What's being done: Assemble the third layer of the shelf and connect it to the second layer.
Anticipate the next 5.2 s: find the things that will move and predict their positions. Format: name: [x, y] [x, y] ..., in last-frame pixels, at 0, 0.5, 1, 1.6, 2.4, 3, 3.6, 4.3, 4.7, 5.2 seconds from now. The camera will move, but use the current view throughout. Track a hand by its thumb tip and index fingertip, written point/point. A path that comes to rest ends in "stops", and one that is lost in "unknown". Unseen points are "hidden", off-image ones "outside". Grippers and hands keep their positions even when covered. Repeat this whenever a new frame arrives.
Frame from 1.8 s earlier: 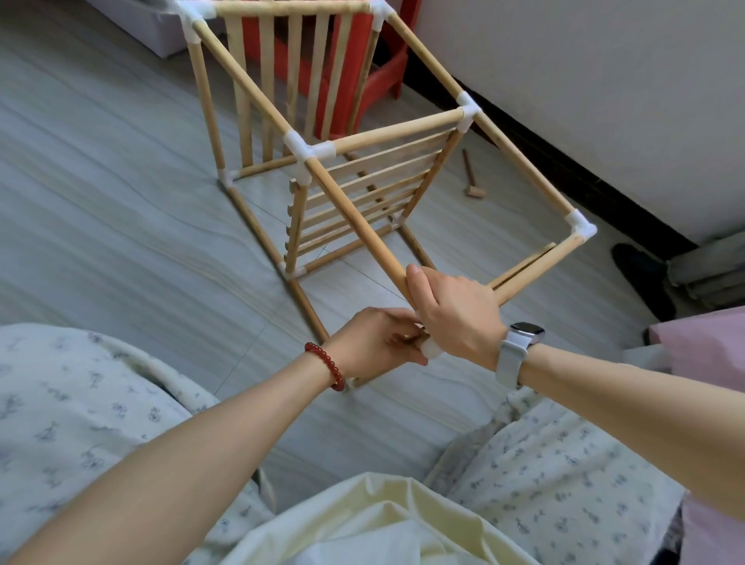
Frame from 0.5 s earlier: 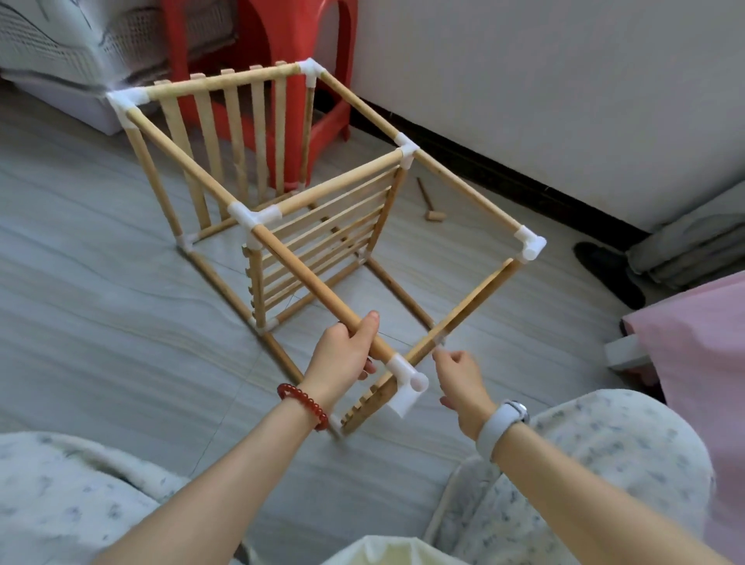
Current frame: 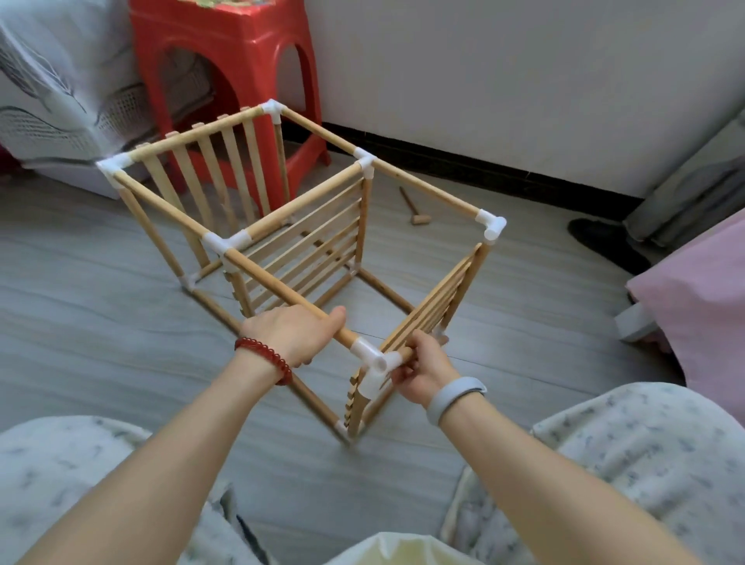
wooden slatted shelf rack: [312, 256] [323, 249] [334, 244] [297, 261] [299, 267] [300, 264] [302, 263] [294, 263] [292, 268] [265, 289]
loose wooden rod: [436, 311] [457, 282] [433, 309] [342, 336] [338, 326] [337, 329] [333, 323] [333, 317] [343, 316] [329, 323]
wooden rod with white corner connector: [289, 294] [288, 302] [279, 299] [169, 293] [165, 300] [164, 295] [170, 290] [169, 287] [165, 292] [148, 297]
left hand: [343, 298]/[314, 347] [427, 315]/[411, 324] [412, 339]/[401, 335] [321, 361]/[290, 365] [292, 366]/[269, 368] [289, 366]/[256, 371] [298, 361]/[261, 366] [319, 342]/[284, 338] [240, 380]/[137, 339] [208, 375]/[205, 358]
right hand: [399, 347]/[405, 346] [433, 290]/[428, 301] [522, 222]/[522, 209] [423, 269]/[423, 274] [416, 264]/[419, 274] [417, 261]/[415, 272] [417, 257]/[416, 269] [417, 256]/[415, 268] [259, 340]/[247, 325] [153, 378]/[172, 329]

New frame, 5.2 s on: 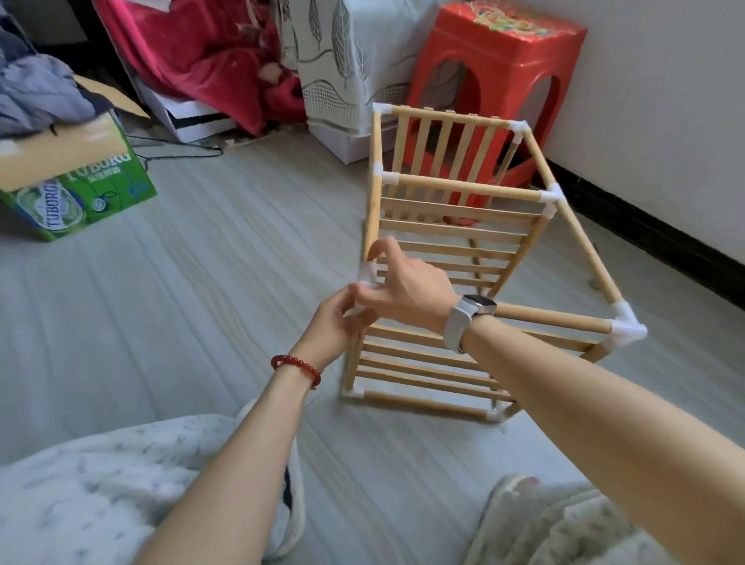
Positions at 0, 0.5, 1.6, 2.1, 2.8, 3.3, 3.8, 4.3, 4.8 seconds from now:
wooden slatted shelf rack: [454, 256] [440, 256] [436, 256] [485, 245] outside [588, 231] [560, 247] [539, 242] [557, 239]
loose wooden rod: [495, 310] [507, 320] [509, 319] [619, 210] outside [673, 125] [646, 153] [662, 147] [692, 131]
wooden rod with white corner connector: [374, 224] [385, 240] [386, 241] [434, 161] outside [427, 14] [420, 27] [401, 60] [413, 59]
left hand: [378, 302]/[385, 287] [412, 339]/[414, 334] [413, 334]/[423, 325] [489, 235]/[494, 253] outside [517, 111]/[528, 103] [416, 19]/[423, 66] [412, 95]/[403, 99] [429, 105]/[403, 99]
right hand: [350, 280]/[373, 255] [385, 296]/[380, 286] [375, 309]/[389, 282] [511, 242]/[527, 190] outside [610, 143]/[547, 112] [535, 105]/[504, 120] [466, 145]/[473, 140] [494, 127]/[504, 122]

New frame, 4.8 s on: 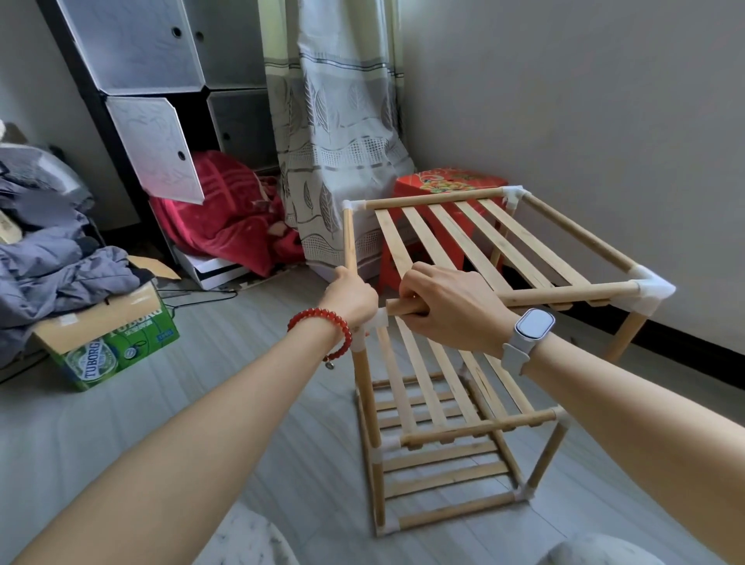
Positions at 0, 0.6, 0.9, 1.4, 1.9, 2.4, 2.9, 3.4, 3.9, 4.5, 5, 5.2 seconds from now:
wooden slatted shelf rack: [460, 367] [476, 360] [474, 366] [471, 367] [468, 365] [471, 367] [484, 369] [482, 366] [485, 376] [474, 364] stops
loose wooden rod: [512, 298] [530, 297] [531, 308] [529, 306] [523, 305] [529, 306] [529, 304] [527, 301] [531, 309] [528, 303] [529, 308] [525, 308]
wooden rod with white corner connector: [350, 259] [368, 254] [369, 258] [368, 256] [364, 257] [371, 256] [372, 258] [374, 255] [375, 259] [370, 254] stops
left hand: [362, 284]/[348, 279] [378, 282]/[364, 266] [379, 285]/[366, 274] [377, 282]/[365, 253] [373, 282]/[384, 277] [379, 279]/[386, 260] [410, 318]/[405, 312] [405, 316]/[413, 307] [407, 302]/[415, 295] [376, 287]/[367, 275] [387, 297]/[394, 269] [388, 293]/[388, 272]
right hand: [395, 303]/[404, 297] [430, 307]/[440, 302] [431, 317]/[434, 318] [413, 330]/[422, 316] [417, 320]/[415, 312] [428, 319]/[417, 313] [432, 331]/[434, 310] [432, 321]/[437, 307] [434, 326]/[432, 314] [413, 320]/[405, 312] [385, 328]/[412, 322] [382, 323]/[410, 326]

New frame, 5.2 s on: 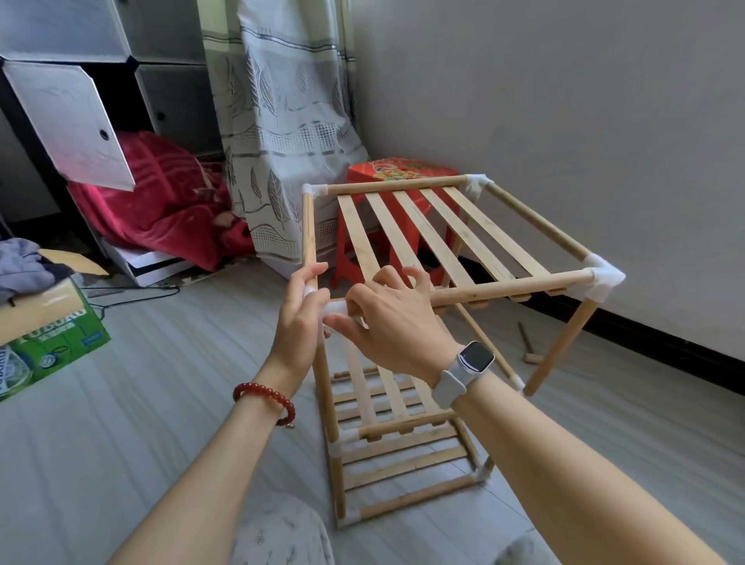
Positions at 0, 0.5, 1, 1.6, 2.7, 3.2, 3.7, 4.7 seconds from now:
wooden slatted shelf rack: [419, 355] [418, 360] [414, 361] [449, 356] [473, 342] [487, 345] [489, 342] [499, 323]
loose wooden rod: [471, 294] [474, 292] [470, 287] [542, 276] [628, 246] [637, 262] [628, 264] [613, 246]
wooden rod with white corner connector: [310, 242] [309, 242] [306, 239] [374, 256] [458, 261] [461, 272] [469, 277] [445, 242]
left hand: [331, 281]/[332, 259] [324, 278]/[331, 259] [331, 314]/[292, 264] [442, 340]/[440, 306] [610, 309]/[561, 295] [600, 345]/[557, 328] [629, 341]/[543, 337] [551, 292]/[517, 303]
right hand: [324, 314]/[356, 316] [323, 311]/[349, 309] [393, 312]/[390, 276] [505, 309]/[527, 272] [571, 333]/[548, 370] [594, 305]/[547, 321] [594, 298]/[557, 320] [547, 266]/[534, 289]

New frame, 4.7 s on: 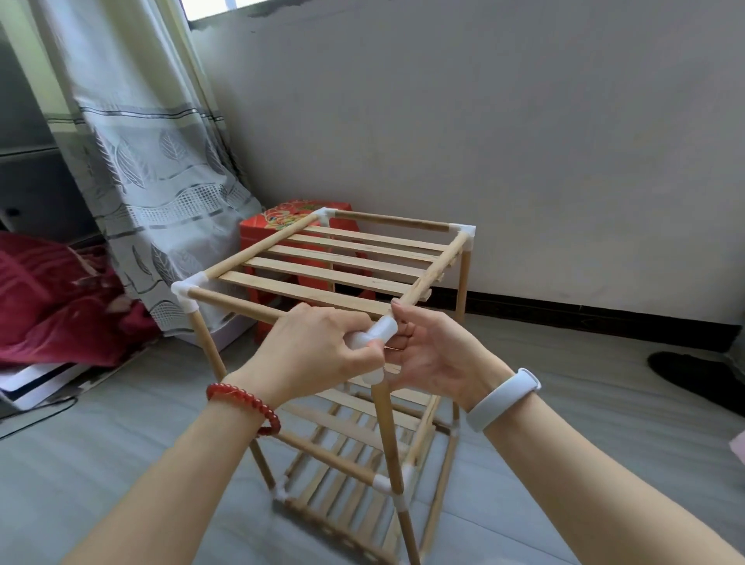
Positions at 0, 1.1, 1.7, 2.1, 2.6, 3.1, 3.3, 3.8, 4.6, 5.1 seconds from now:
wooden slatted shelf rack: [349, 379] [316, 397] [319, 394] [320, 389] [315, 389] [297, 379] [301, 381] [290, 392] [372, 389] [367, 399]
loose wooden rod: [431, 275] [358, 287] [360, 287] [362, 288] [360, 292] [357, 276] [364, 280] [370, 299] [485, 276] [475, 282]
wooden rod with white corner connector: [270, 316] [184, 320] [187, 301] [189, 293] [187, 299] [181, 253] [174, 274] [171, 308] [384, 354] [390, 359]
left hand: [381, 338]/[363, 352] [264, 345]/[267, 344] [260, 330]/[264, 331] [263, 314]/[264, 312] [263, 326]/[255, 335] [275, 254]/[250, 288] [271, 300]/[243, 320] [288, 352]/[256, 343] [228, 297]/[246, 302] [241, 310]/[249, 310]
right hand: [384, 307]/[377, 332] [308, 306]/[287, 323] [312, 296]/[283, 310] [308, 301]/[289, 312] [309, 305]/[301, 308] [312, 272]/[299, 279] [326, 273]/[311, 286] [315, 312]/[309, 320] [489, 291]/[491, 303] [305, 379]/[319, 360]

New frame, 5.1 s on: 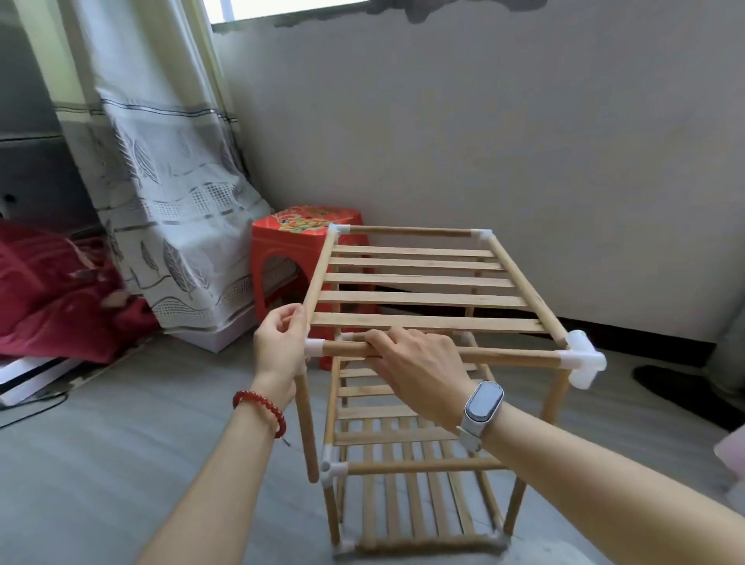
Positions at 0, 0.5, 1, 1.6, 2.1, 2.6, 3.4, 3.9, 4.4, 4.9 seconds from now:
wooden slatted shelf rack: [419, 390] [403, 364] [398, 365] [413, 379] [412, 371] [414, 376] [419, 382] [436, 378] [446, 373] [444, 375]
loose wooden rod: [524, 287] [503, 275] [497, 278] [512, 279] [512, 279] [513, 280] [521, 287] [532, 282] [536, 278] [533, 285]
wooden rod with white corner connector: [442, 354] [444, 324] [438, 335] [434, 335] [437, 336] [436, 343] [429, 350] [433, 351] [439, 344] [434, 344]
left hand: [299, 304]/[303, 304] [306, 296]/[326, 306] [288, 289]/[328, 302] [305, 305]/[314, 307] [304, 306]/[312, 307] [304, 312]/[306, 310] [416, 362]/[410, 343] [461, 352]/[428, 357] [496, 340]/[452, 359] [497, 345]/[450, 360]
right hand: [364, 369]/[374, 354] [352, 329]/[364, 327] [337, 334]/[347, 343] [390, 335]/[403, 338] [372, 329]/[387, 353] [391, 348]/[406, 348] [565, 313]/[558, 279] [555, 294]/[539, 301] [572, 283]/[557, 290] [581, 292]/[554, 309]

